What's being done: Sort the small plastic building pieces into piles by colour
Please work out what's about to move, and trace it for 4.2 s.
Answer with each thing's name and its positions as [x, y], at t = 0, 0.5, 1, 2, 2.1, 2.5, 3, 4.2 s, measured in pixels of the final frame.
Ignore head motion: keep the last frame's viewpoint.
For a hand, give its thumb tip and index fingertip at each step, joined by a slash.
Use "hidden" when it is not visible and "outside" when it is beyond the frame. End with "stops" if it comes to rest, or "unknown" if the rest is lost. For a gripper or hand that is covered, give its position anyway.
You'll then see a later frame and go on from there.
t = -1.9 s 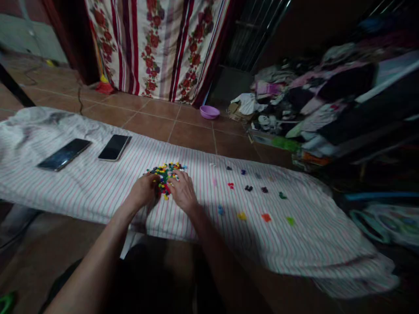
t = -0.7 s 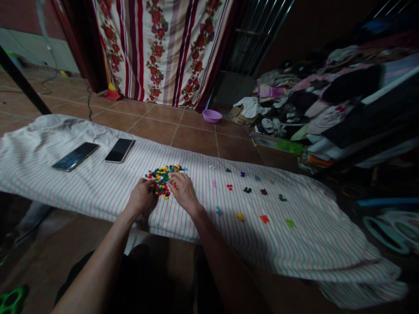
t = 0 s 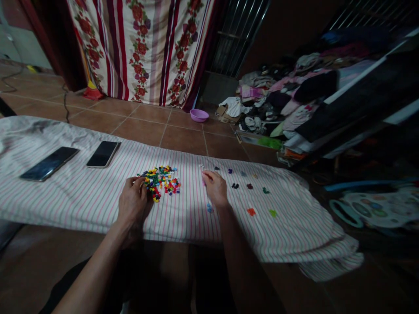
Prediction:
right hand: [205, 175]/[201, 173] [211, 184]/[205, 182] [210, 186]/[203, 179] [202, 179]/[198, 176] [196, 176]/[192, 175] [162, 175]/[157, 174] [159, 176]/[153, 176] [172, 172]/[168, 170]

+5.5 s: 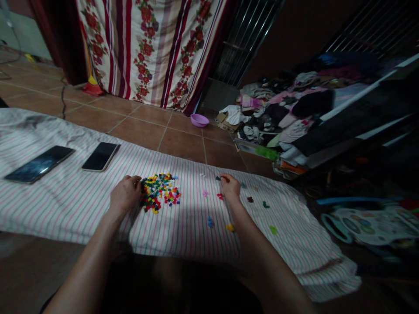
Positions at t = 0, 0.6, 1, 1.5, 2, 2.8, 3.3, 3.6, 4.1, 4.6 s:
small light grey building piece: hidden hidden hidden hidden hidden hidden hidden hidden [157, 175] [188, 176]
left hand: [139, 181]/[140, 180] [135, 182]/[135, 180] [130, 186]/[134, 181] [135, 187]/[138, 184] [139, 188]/[142, 185] stops
right hand: [224, 179]/[219, 176] [222, 179]/[218, 176] [223, 180]/[217, 176] [223, 180]/[218, 174] [174, 181]/[167, 178] [168, 184]/[162, 183] [160, 181]/[157, 181] [157, 181]/[155, 183] [160, 177]/[155, 176] [190, 179]/[184, 178]

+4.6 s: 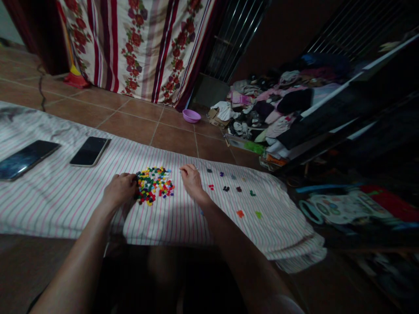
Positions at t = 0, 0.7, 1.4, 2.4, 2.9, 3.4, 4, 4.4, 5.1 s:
small light grey building piece: [181, 169] [233, 176] [233, 177] [234, 177] [234, 177] [234, 177] hidden hidden hidden
right hand: [184, 172]/[178, 171] [235, 177]/[230, 172] [235, 183]/[232, 174] unknown

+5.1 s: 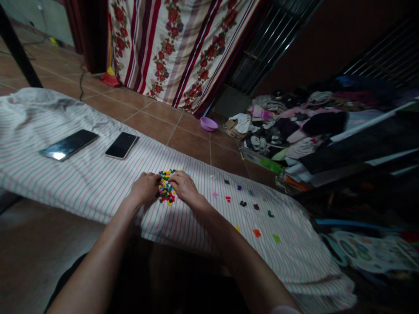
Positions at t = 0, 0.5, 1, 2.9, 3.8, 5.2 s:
small dark grey building piece: hidden hidden [173, 183] hidden [223, 182] hidden

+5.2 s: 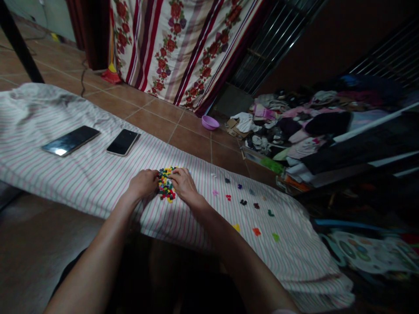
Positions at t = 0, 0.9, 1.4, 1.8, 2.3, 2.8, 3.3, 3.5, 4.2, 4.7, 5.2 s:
small dark grey building piece: hidden [173, 177] [189, 179] [218, 180] [231, 183] [229, 181] [229, 181] hidden hidden hidden hidden
left hand: [158, 178]/[158, 177] [159, 177]/[159, 176] [159, 176]/[158, 177] [158, 177]/[158, 177] [158, 177]/[157, 179] [158, 177]/[158, 178] [157, 178]/[159, 177] [156, 178]/[160, 177] [156, 185]/[162, 175] [152, 185]/[161, 178] [151, 183]/[160, 177]
right hand: [171, 179]/[166, 178] [176, 180]/[173, 178] [189, 182]/[189, 180] [220, 182]/[218, 180] [233, 188]/[231, 185] [232, 186]/[228, 184] [232, 185]/[228, 182] [222, 181]/[216, 178] [169, 190]/[169, 179] [167, 190]/[166, 179] [171, 184]/[168, 179]

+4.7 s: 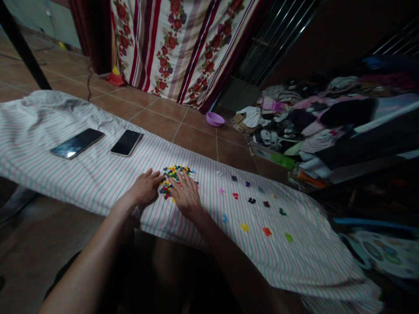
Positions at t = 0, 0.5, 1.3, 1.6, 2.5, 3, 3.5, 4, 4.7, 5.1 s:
small dark grey building piece: hidden hidden hidden hidden [183, 175] [215, 176] [237, 181] stops
left hand: [155, 185]/[165, 177] [155, 183]/[163, 177] [159, 182]/[166, 179] [160, 182]/[165, 180] [161, 181]/[170, 179] [164, 180]/[171, 177] [162, 179]/[169, 177] [163, 178]/[167, 177] [161, 178]/[165, 176] [159, 180]/[166, 178]
right hand: [171, 190]/[170, 179] [175, 183]/[172, 179] [169, 176]/[168, 175] [170, 176]/[170, 178] [183, 178]/[181, 177] [218, 180]/[212, 177] [240, 185]/[237, 180] [239, 185]/[236, 180] [238, 186]/[231, 183] [215, 177]/[209, 175]

